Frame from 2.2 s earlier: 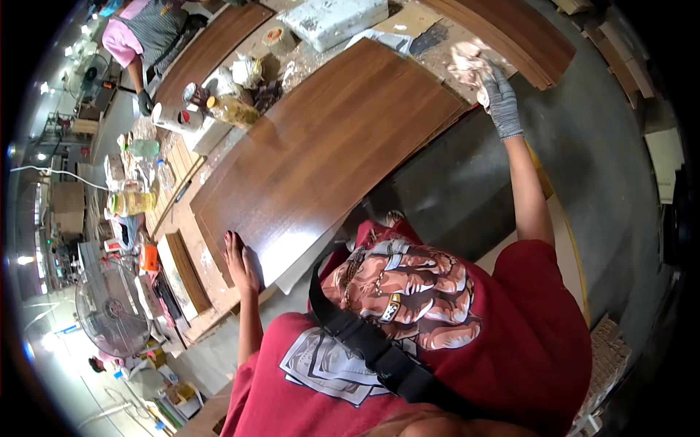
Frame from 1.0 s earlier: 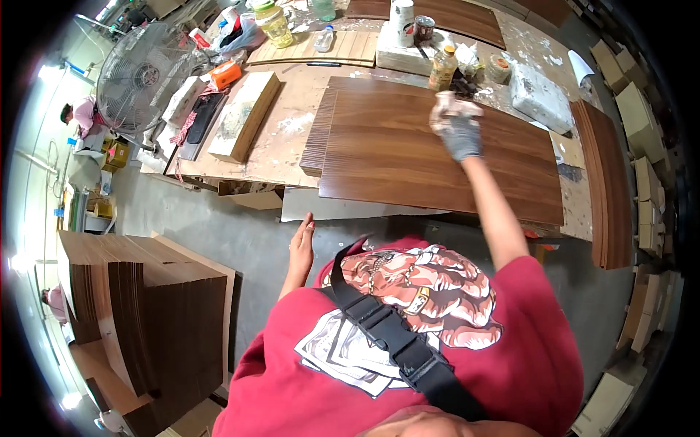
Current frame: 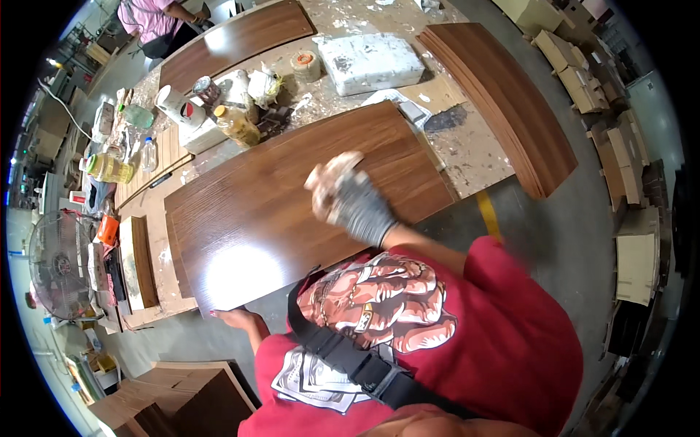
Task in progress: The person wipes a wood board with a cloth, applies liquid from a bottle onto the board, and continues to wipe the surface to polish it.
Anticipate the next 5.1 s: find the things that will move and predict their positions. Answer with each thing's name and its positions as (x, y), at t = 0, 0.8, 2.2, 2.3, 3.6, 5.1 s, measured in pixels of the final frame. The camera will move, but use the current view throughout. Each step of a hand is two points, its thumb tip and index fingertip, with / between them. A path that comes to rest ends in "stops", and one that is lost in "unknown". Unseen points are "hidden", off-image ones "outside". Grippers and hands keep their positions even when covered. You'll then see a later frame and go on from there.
stained white cloth: (328, 180) (385, 158) (304, 235) (307, 231) (222, 256) (214, 285)
brown wood-grain board: (312, 202) (270, 220) (285, 249) stops
small white sanding block: hidden (399, 133) (420, 129) (421, 129) (167, 357) (161, 247)
left hand: (210, 312)/(216, 295) (199, 326)/(205, 313) (302, 241)/(299, 220) (307, 239)/(302, 219) (235, 267)/(221, 248) (225, 296)/(209, 275)
right hand: (357, 179)/(358, 162) (385, 182)/(387, 163) (420, 136)/(419, 122) (428, 131)/(427, 118) (180, 355)/(175, 352) (164, 250)/(163, 243)

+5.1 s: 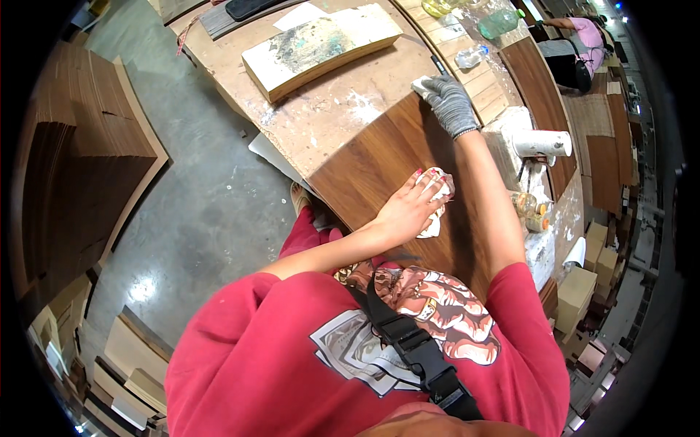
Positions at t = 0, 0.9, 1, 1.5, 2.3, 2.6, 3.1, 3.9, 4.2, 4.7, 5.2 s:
stained white cloth: (437, 199) (439, 195) (441, 195) (427, 230) (381, 153) (419, 107) (342, 184) (394, 162) (348, 189) (449, 106) (392, 154)
small white sanding block: (422, 86) (296, 192) (285, 190) (332, 95) (378, 115) stops
left hand: (433, 214)/(446, 192) (432, 217)/(448, 194) (434, 217)/(448, 194) (424, 218)/(430, 200) (357, 217)/(318, 182) (360, 219)/(356, 208) (359, 223)/(359, 216) (370, 229)/(366, 216) (369, 231)/(367, 216) (379, 233)/(374, 223) (376, 233)/(370, 222)
right hand: (420, 91)/(422, 83) (309, 210)/(300, 193) (305, 200)/(294, 180) (333, 102)/(335, 90) (387, 155)/(400, 125) (424, 103)/(435, 88) (349, 189)/(350, 155) (394, 180)/(395, 152) (352, 203)/(353, 170) (450, 108)/(451, 98) (377, 175)/(393, 139)

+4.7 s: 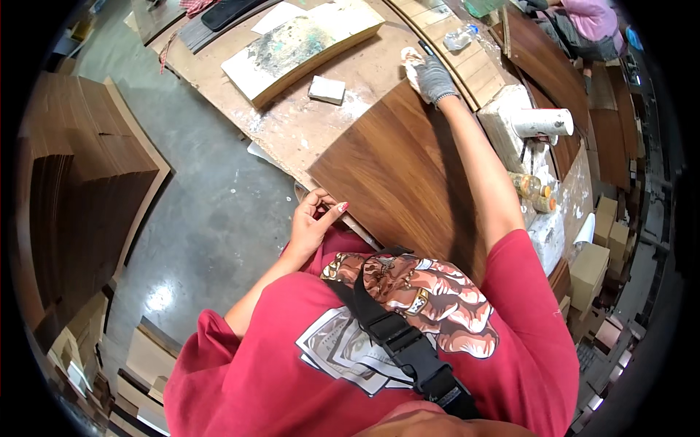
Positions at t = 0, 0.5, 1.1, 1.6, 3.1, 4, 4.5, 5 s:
stained white cloth: (413, 68) (348, 121) (297, 189) (439, 173) (404, 110) (329, 222) (424, 142) (337, 186)
left hand: (343, 206)/(337, 196) (340, 207)/(333, 196) (336, 184)/(329, 166) (288, 172)/(287, 158) (357, 200)/(360, 186) (299, 126)/(317, 119) (300, 141)/(322, 130) (333, 110)/(349, 104)
right hand: (414, 69)/(415, 60) (334, 144)/(348, 105) (305, 195)/(297, 180) (439, 174)/(438, 162) (397, 124)/(408, 104) (340, 224)/(334, 208) (414, 144)/(417, 125) (333, 209)/(323, 189)

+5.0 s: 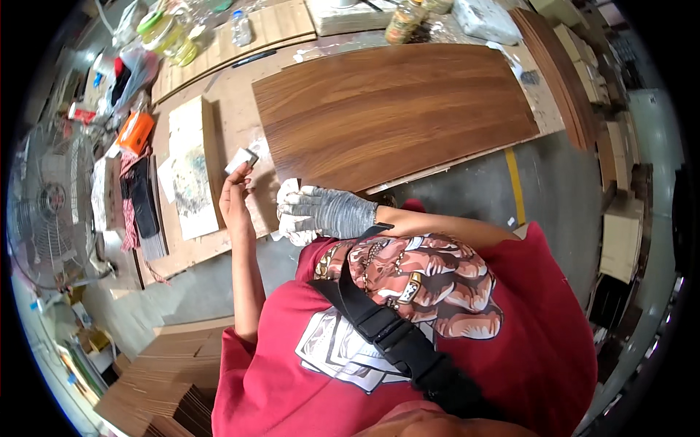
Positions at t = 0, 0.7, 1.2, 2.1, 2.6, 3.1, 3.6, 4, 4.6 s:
stained white cloth: (293, 212) (419, 147) (487, 106) (454, 105) (512, 77) (481, 65) (308, 83) (403, 128) (404, 142)
brown wood-grain board: (394, 115) (398, 123) (390, 124) (372, 115) (361, 111) (392, 114) (432, 111) (420, 116) (420, 116)
small white sanding block: (242, 162) (242, 162) (242, 162) (242, 162) (242, 162) (242, 162) (242, 162) (212, 175) (194, 152)
left hand: (237, 182)/(243, 165) (288, 144)/(282, 124) (252, 148)/(237, 133) (211, 146)/(198, 141) (238, 128)/(219, 125) (317, 168)/(298, 140) (297, 233)/(299, 209) (215, 186)/(194, 171) (206, 163)/(193, 158)
right hand: (309, 227)/(287, 224) (423, 153)/(418, 138) (475, 107)/(476, 95) (432, 117)/(450, 90) (501, 78)/(519, 69) (463, 68)/(476, 51) (303, 101)/(293, 84) (401, 147)/(391, 133) (408, 162)/(409, 137)

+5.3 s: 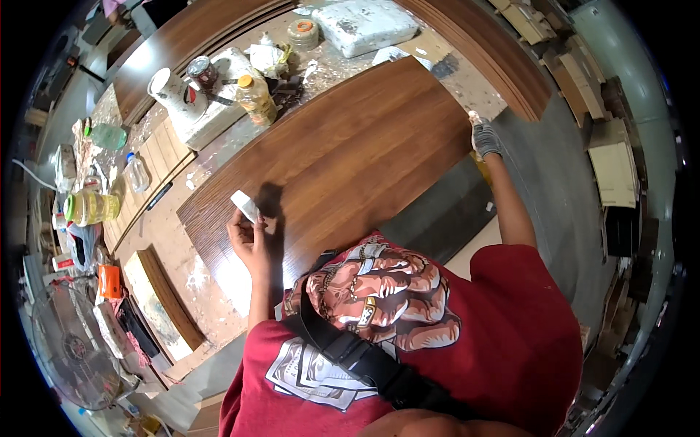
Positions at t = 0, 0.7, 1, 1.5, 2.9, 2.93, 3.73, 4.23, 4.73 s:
stained white cloth: (476, 122) (410, 123) (289, 238) (306, 233) (278, 220) (278, 220) (279, 221) (278, 262) (278, 262)
brown wood-grain board: (345, 164) (316, 190) stops
small white sanding block: (246, 205) (221, 228) (215, 219) (270, 221) (189, 208) (190, 210) (227, 177) (243, 155) hidden
left hand: (255, 220)/(243, 209) (251, 237)/(246, 225) (254, 222)/(255, 205) (304, 225)/(270, 200) (286, 220)/(255, 208) (285, 220)/(255, 208) (286, 221)/(255, 208) (232, 263)/(206, 231) (318, 293)/(346, 238)
right hand: (473, 116)/(473, 117) (400, 136)/(398, 123) (300, 236)/(281, 213) (319, 202)/(305, 184) (208, 185)/(207, 175) (208, 188)/(207, 178) (251, 163)/(245, 152) (270, 145)/(261, 136) (272, 189)/(262, 174)

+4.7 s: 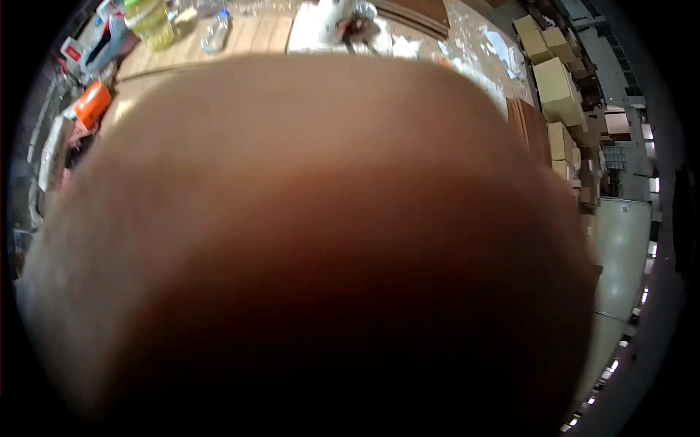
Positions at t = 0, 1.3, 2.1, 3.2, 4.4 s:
small white sanding block: hidden (276, 192) (287, 187) (296, 186) (284, 177)
left hand: (369, 288)/(424, 262) (398, 331)/(418, 317) (102, 131)/(101, 129) unknown
right hand: (337, 166)/(335, 146) (358, 248)/(353, 229) (304, 199)/(303, 182) (307, 193)/(306, 181) (297, 186)/(295, 171)

